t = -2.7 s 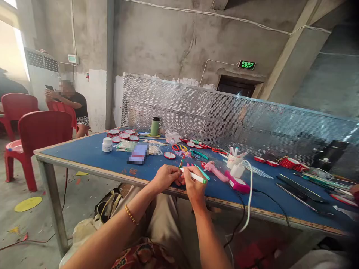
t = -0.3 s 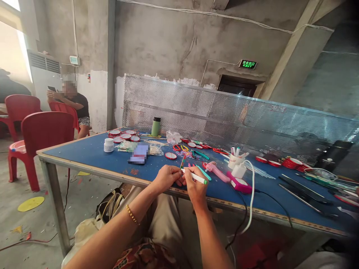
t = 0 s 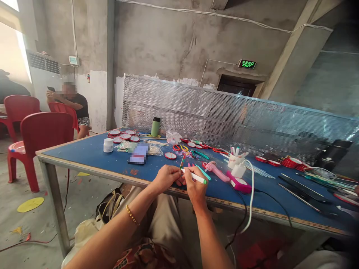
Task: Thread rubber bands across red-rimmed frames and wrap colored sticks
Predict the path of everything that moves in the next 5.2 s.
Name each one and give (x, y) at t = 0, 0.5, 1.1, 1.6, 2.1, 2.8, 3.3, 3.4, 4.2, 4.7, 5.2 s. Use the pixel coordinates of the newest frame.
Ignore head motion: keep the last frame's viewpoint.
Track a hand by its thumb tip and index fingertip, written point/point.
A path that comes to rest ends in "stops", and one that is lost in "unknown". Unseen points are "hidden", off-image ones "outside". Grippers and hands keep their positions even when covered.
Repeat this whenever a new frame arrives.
white marker with green end: (194, 176) (194, 176) (196, 177) (195, 176) (193, 176) (199, 178) (200, 178) (199, 178) (201, 168) (197, 172) (194, 172)
left hand: (183, 174)/(182, 181) (183, 174)/(182, 181) (184, 173)/(185, 179) (184, 173)/(183, 179) (185, 172)/(183, 179) (184, 172)/(184, 177) (182, 168)/(182, 175) (182, 168)/(182, 175) (183, 170)/(184, 174) (183, 170)/(183, 175) (182, 172)/(182, 177)
right hand: (186, 169)/(184, 173) (186, 168)/(184, 173) (189, 168)/(186, 174) (187, 168)/(185, 173) (187, 169)/(185, 174) (192, 168)/(189, 172) (192, 168)/(189, 173) (191, 167)/(189, 172) (192, 162)/(189, 162) (188, 164)/(185, 167) (186, 165)/(183, 169)

